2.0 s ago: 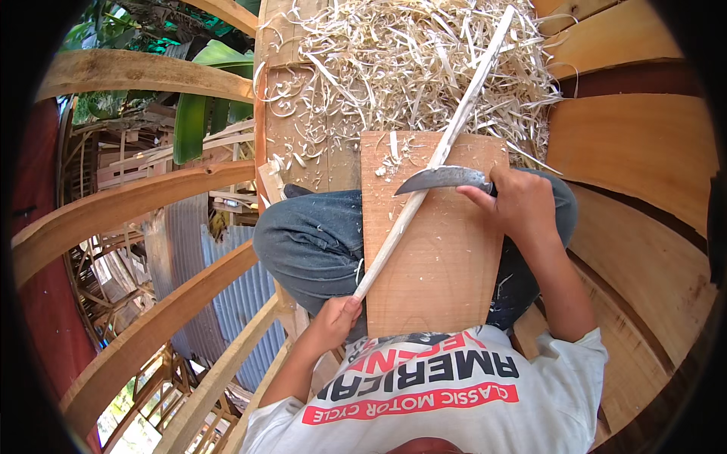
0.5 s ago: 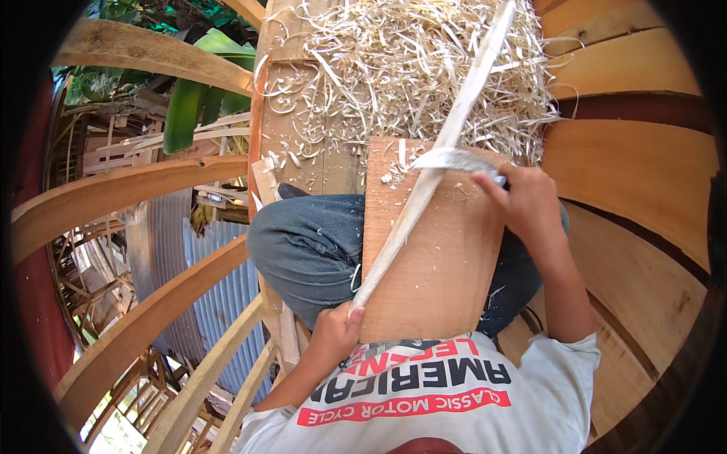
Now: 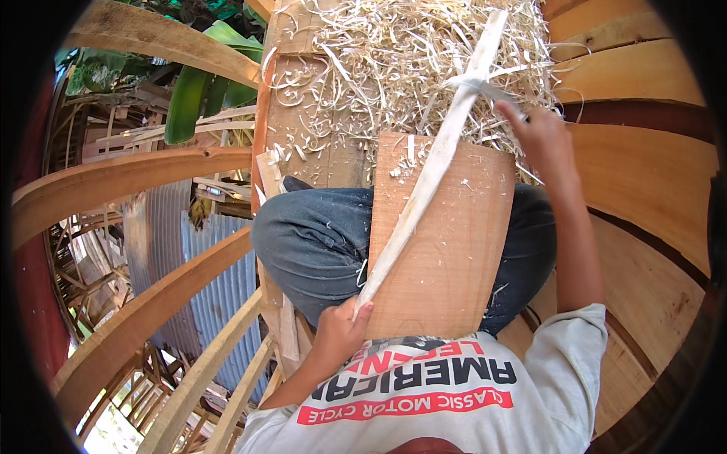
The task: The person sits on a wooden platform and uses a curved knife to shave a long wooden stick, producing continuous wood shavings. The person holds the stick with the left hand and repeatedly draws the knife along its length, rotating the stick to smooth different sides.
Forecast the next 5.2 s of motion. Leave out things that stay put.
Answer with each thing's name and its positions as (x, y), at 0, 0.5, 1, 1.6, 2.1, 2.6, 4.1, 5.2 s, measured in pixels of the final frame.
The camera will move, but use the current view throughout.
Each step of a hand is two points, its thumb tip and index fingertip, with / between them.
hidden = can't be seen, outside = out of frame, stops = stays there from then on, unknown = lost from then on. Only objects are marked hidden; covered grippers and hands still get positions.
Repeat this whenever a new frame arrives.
long pale wooden stick: (437, 162) (445, 166) (440, 169) (442, 167) (441, 156) (438, 157) (426, 154) (413, 150)
curved knife with wooden handle: (500, 98) (485, 162) (521, 83) (525, 48) (500, 97) (498, 86) (505, 81) (498, 76)
left hand: (370, 304)/(366, 307) (374, 304)/(368, 309) (376, 304)/(366, 311) (372, 305)/(365, 313) (362, 299)/(360, 310) (359, 301)/(358, 314) (354, 288)/(348, 317) (343, 279)/(337, 309)
right hand: (497, 107)/(531, 134) (478, 165)/(517, 178) (511, 86)/(549, 112) (530, 61)/(550, 100) (493, 107)/(519, 128) (498, 93)/(518, 116) (499, 82)/(521, 107) (486, 78)/(502, 102)

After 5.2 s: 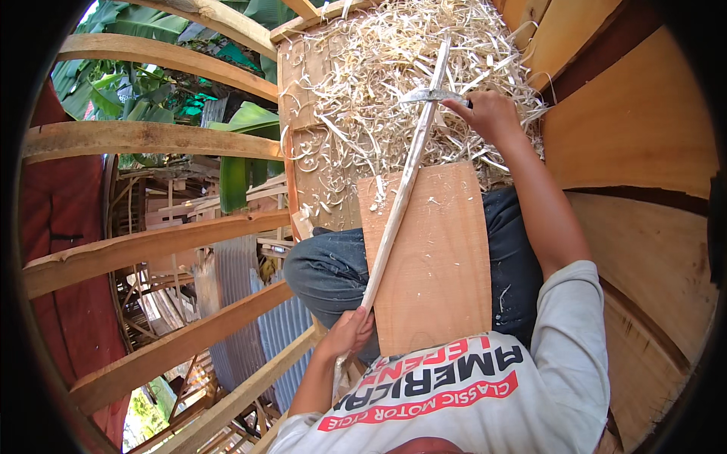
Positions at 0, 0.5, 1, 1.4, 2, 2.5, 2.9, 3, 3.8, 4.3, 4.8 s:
long pale wooden stick: (404, 190) (406, 190) (400, 195) (403, 197) (408, 195) (414, 195) stops
curved knife with wooden handle: (454, 99) (455, 97) (449, 102) (461, 96) (458, 109) (455, 131) (484, 83) (461, 129) (458, 126) (463, 114) (462, 113)
right hand: (440, 107)/(472, 120) (446, 102)/(476, 114) (439, 112)/(467, 122) (446, 110)/(475, 119) (480, 118)/(470, 119) (474, 132)/(467, 139) (487, 111)/(477, 112) (479, 145)/(468, 151) (476, 135)/(468, 138) (477, 134)/(469, 139) (480, 126)/(473, 132)

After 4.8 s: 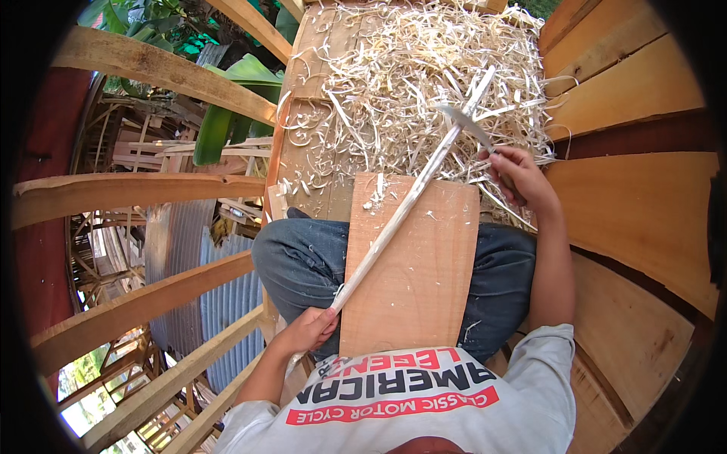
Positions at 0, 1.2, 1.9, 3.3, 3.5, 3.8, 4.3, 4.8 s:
long pale wooden stick: (409, 202) (410, 204) (393, 206) (383, 206) (385, 208) stops
curved knife with wooden handle: (482, 136) (487, 129) (458, 149) (454, 144) (468, 125) (472, 124) (476, 125) (462, 128)
right hand: (495, 154)/(484, 157) (480, 136)/(508, 161) (451, 154)/(491, 171) (446, 147)/(488, 161) (460, 129)/(495, 154) (463, 129)/(498, 150) (467, 126)/(504, 148) (451, 137)/(487, 155)

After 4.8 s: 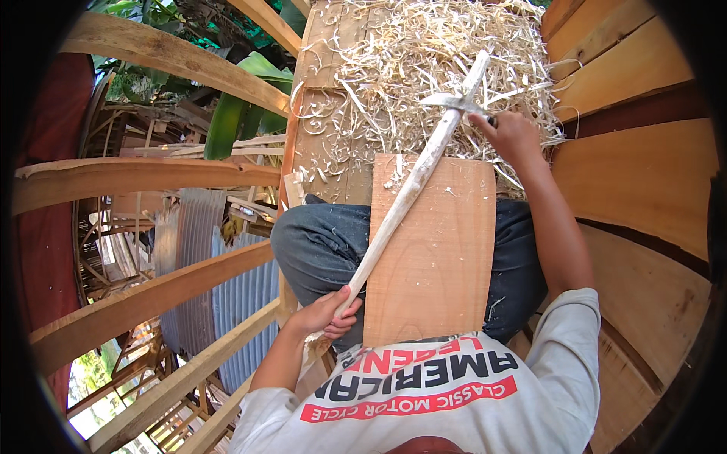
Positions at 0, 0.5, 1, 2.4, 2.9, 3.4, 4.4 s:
long pale wooden stick: (408, 193) (414, 188) (408, 189) (404, 176) (402, 173) (399, 176) (404, 161)
curved knife with wooden handle: (477, 110) (491, 104) (483, 103) (490, 99) (496, 83) (512, 84) (468, 121)
right hand: (467, 118)/(501, 136) (481, 114)/(509, 134) (473, 118)/(501, 134) (515, 116)/(516, 141) (513, 112)/(515, 122) (521, 122)/(515, 142) (512, 124)/(512, 149)

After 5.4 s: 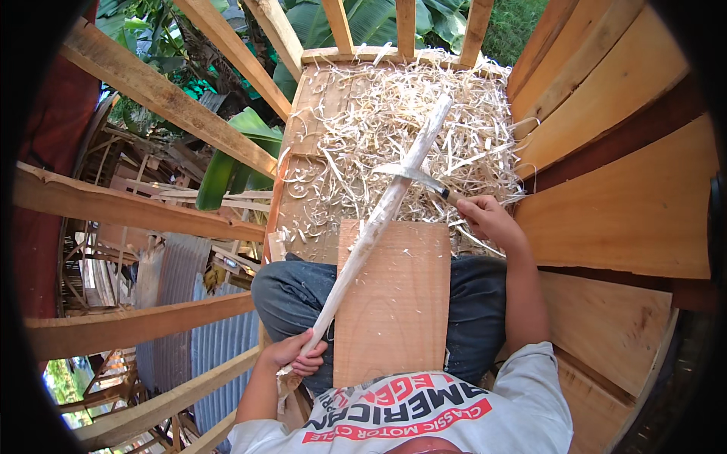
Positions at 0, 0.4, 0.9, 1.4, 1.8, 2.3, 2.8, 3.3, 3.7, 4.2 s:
curved knife with wooden handle: (440, 188) (468, 156) (465, 152) (477, 153) (447, 175) (481, 147) (475, 156) (472, 152) (468, 159) (478, 148)
right hand: (461, 196)/(467, 214) (477, 181)/(475, 196) (471, 177)/(479, 184) (484, 175)/(484, 195) (472, 186)/(475, 207) (481, 174)/(481, 187) (481, 179)/(482, 199) (479, 172)/(480, 186) (480, 178)/(484, 198) (482, 170)/(486, 180)

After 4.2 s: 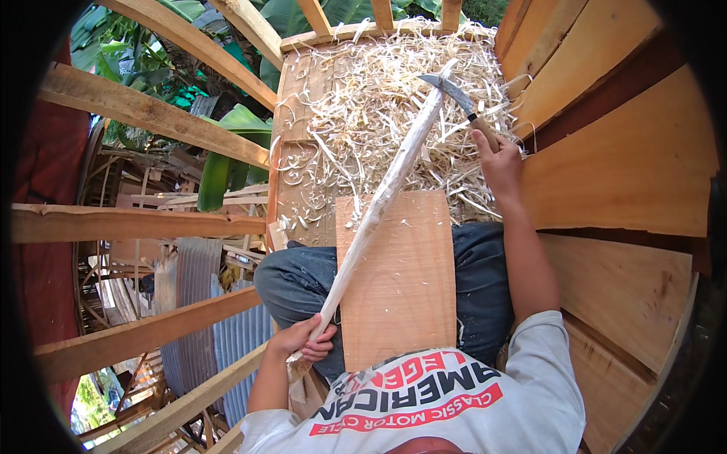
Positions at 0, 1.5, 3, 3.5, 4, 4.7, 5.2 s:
long pale wooden stick: (377, 208) (389, 215) (374, 232) stops
curved knife with wooden handle: (469, 110) (512, 105) (438, 156) (433, 159) (452, 128) (428, 156) (422, 175)
left hand: (320, 311)/(316, 340) (324, 319)/(318, 344) (320, 338)/(315, 362) stops
right hand: (476, 133)/(482, 143) (509, 129)/(501, 136) (438, 164)/(467, 170) (428, 169)/(450, 176) (441, 151)/(462, 161) (430, 166)/(451, 171) (427, 161)/(448, 167)

